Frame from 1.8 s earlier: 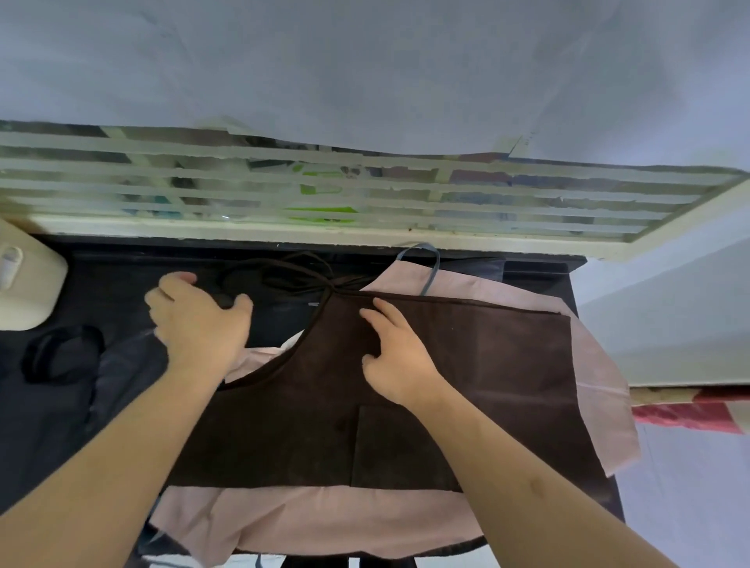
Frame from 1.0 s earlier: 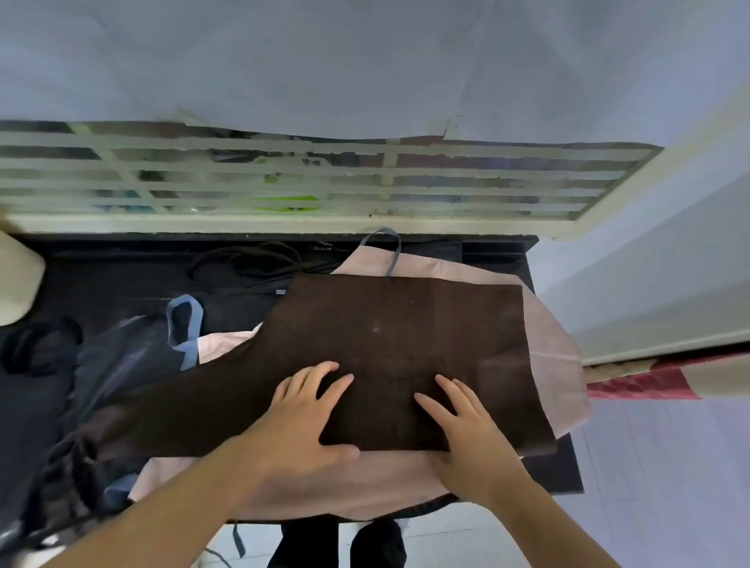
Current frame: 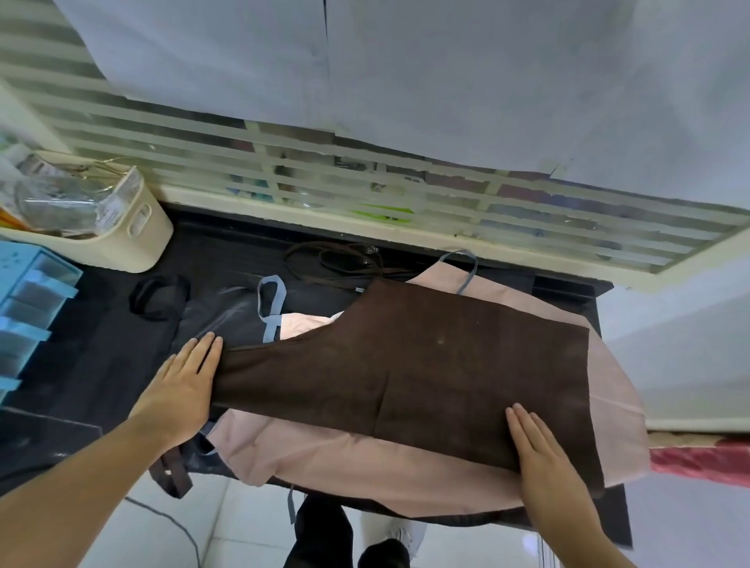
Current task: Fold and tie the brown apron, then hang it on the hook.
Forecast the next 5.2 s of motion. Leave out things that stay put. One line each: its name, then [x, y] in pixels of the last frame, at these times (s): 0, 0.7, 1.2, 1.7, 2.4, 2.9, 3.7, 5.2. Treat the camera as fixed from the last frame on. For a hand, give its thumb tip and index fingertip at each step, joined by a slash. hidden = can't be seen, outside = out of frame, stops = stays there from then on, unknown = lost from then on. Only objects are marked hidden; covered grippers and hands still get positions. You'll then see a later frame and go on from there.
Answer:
brown apron: [410, 372] [412, 372] [398, 362] [402, 366] [408, 372] [411, 376] [434, 370] [420, 347]
left hand: [199, 392]/[212, 335] [197, 381]/[199, 365] [201, 367]/[199, 350] [169, 383]/[181, 388] [324, 397]/[332, 369] [339, 429]/[336, 376] [295, 353]/[308, 366] [284, 306]/[280, 275]
right hand: [523, 449]/[516, 398] [457, 451]/[458, 381] [373, 474]/[363, 396] [386, 531]/[379, 434] [400, 469]/[393, 392] [477, 492]/[492, 435] [552, 409]/[552, 426] [468, 376]/[474, 343]

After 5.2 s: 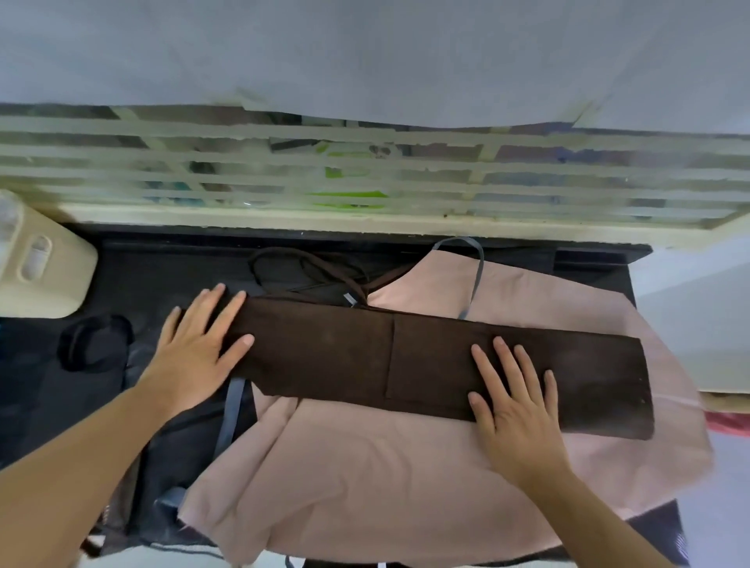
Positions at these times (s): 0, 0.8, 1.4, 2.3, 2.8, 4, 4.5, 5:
brown apron: [416, 363] [387, 362] [414, 368] [431, 374] [324, 344] [300, 346] [307, 351] [333, 363]
left hand: [244, 335]/[236, 295] [446, 401]/[436, 343] [496, 408]/[493, 362] [422, 377]/[423, 348] [289, 330]/[295, 332] [303, 350]/[301, 306] [254, 341]/[240, 299] [354, 386]/[350, 339]
right hand: [479, 392]/[483, 349] [572, 454]/[565, 447] [584, 421]/[581, 433] [592, 388]/[596, 366] [275, 431]/[278, 387] [329, 348]/[330, 308] [373, 356]/[410, 334] [431, 373]/[438, 363]

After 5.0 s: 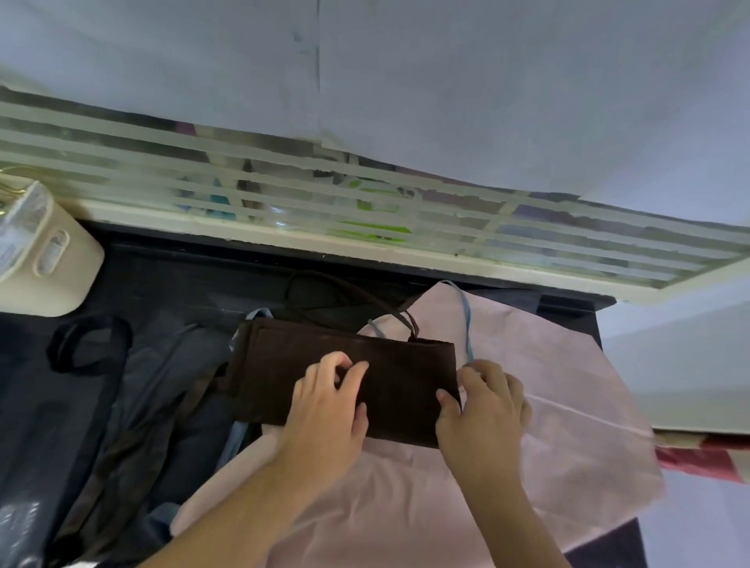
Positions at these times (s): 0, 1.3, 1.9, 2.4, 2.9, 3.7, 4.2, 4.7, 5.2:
brown apron: [352, 381] [395, 446] [404, 452] [411, 456] [409, 460] [433, 483] [482, 528] [504, 499] [413, 457]
left hand: [370, 404]/[368, 359] [431, 496]/[416, 393] [431, 491]/[416, 392] [434, 493]/[416, 393] [429, 471]/[403, 392] [551, 551]/[549, 533] unknown
right hand: [444, 395]/[451, 386] [466, 419]/[477, 394] [533, 334]/[519, 344] [568, 319]/[540, 322] [553, 345]/[527, 347] [585, 339]/[559, 345] [499, 535]/[498, 566] outside [482, 458]/[499, 456]

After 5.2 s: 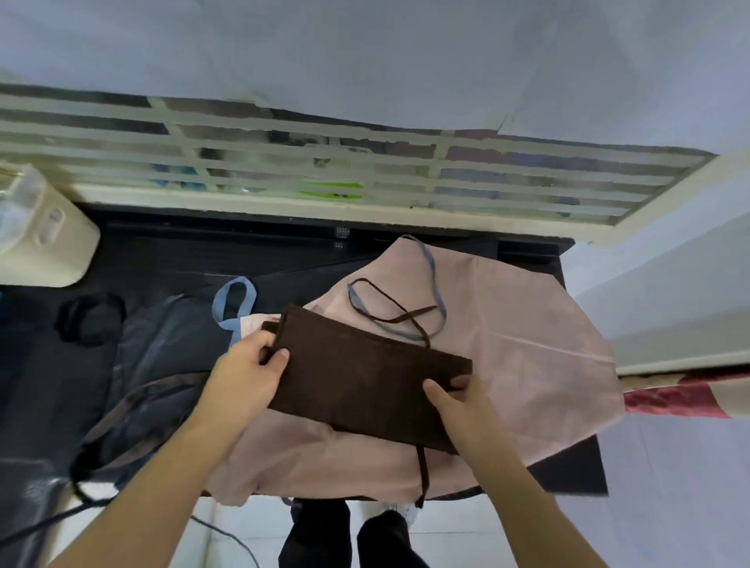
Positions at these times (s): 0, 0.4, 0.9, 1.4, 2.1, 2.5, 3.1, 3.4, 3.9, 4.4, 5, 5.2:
brown apron: [366, 381] [352, 378] [341, 377] [351, 382] [345, 379] [301, 354] [293, 370] [293, 366] [298, 369] [327, 362] stops
left hand: [283, 349]/[288, 356] [262, 356]/[262, 353] [317, 383]/[321, 346] [346, 390]/[331, 339] [371, 424]/[362, 337] [298, 349]/[312, 355] [268, 341]/[271, 335] [264, 337]/[255, 339] [280, 375]/[291, 345] [333, 398]/[319, 347] [320, 381]/[311, 331] [329, 381]/[324, 322]
right hand: [428, 379]/[449, 381] [425, 386]/[459, 374] [406, 381]/[420, 353] [412, 404]/[448, 368] [396, 384]/[410, 366] [301, 364]/[310, 343] [291, 386]/[316, 355] [294, 386]/[330, 356] [313, 370]/[331, 359] [346, 378]/[371, 341] [335, 377]/[362, 335] [341, 383]/[362, 369]

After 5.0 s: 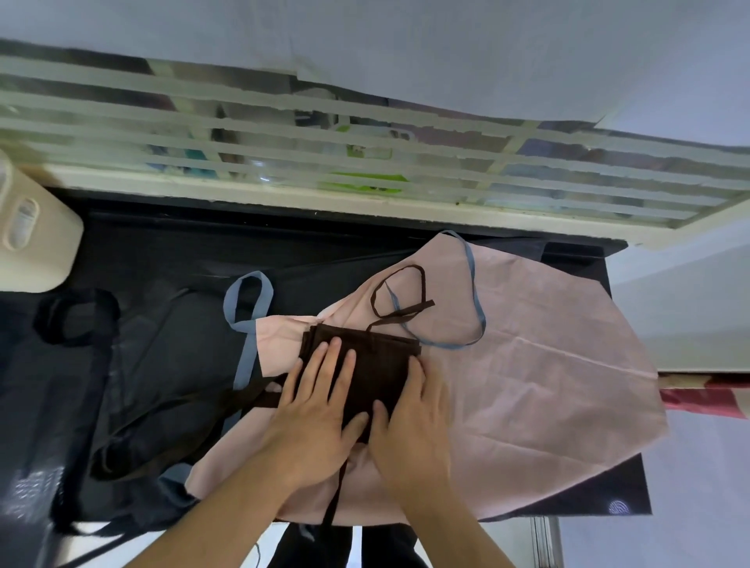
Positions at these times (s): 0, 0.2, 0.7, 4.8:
brown apron: [366, 377] [369, 380] [350, 370] hidden
left hand: [362, 407]/[347, 348] [369, 404]/[364, 339] [355, 408]/[364, 330] unknown
right hand: [378, 401]/[407, 353] [383, 407]/[405, 391] [354, 404]/[369, 350] unknown

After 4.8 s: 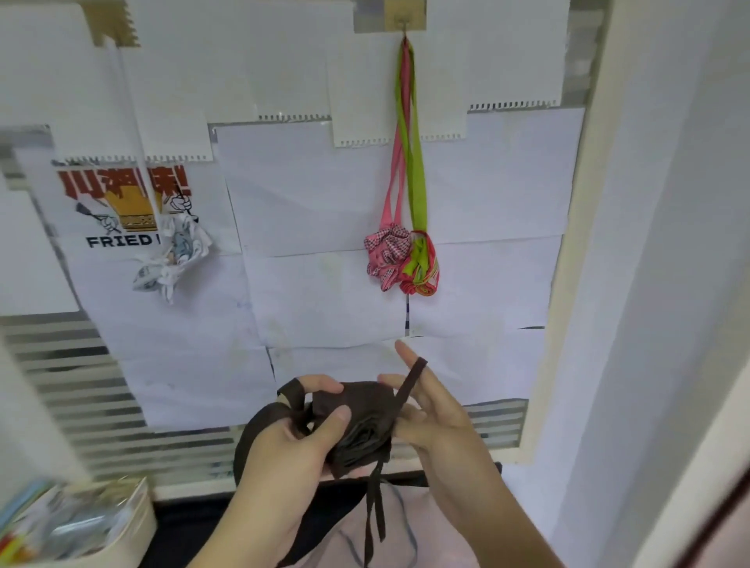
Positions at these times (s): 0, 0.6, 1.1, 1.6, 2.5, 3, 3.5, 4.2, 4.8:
brown apron: [355, 424] [277, 413] [294, 419] [336, 427] [302, 418] [307, 416] [320, 434] [334, 425] [383, 531]
left hand: [350, 411]/[344, 392] [277, 400]/[267, 382] [289, 410]/[280, 390] [322, 443]/[313, 402] [325, 446]/[323, 425] [323, 439]/[324, 424] [318, 431]/[354, 428] [355, 429]/[347, 444] [382, 515]/[392, 473]
right hand: [381, 426]/[388, 352] [349, 459]/[336, 459] outside [351, 434]/[350, 399] [368, 457]/[363, 466] [354, 461]/[350, 496] [341, 462]/[344, 483] [365, 491]/[371, 493] [387, 435]/[393, 444]

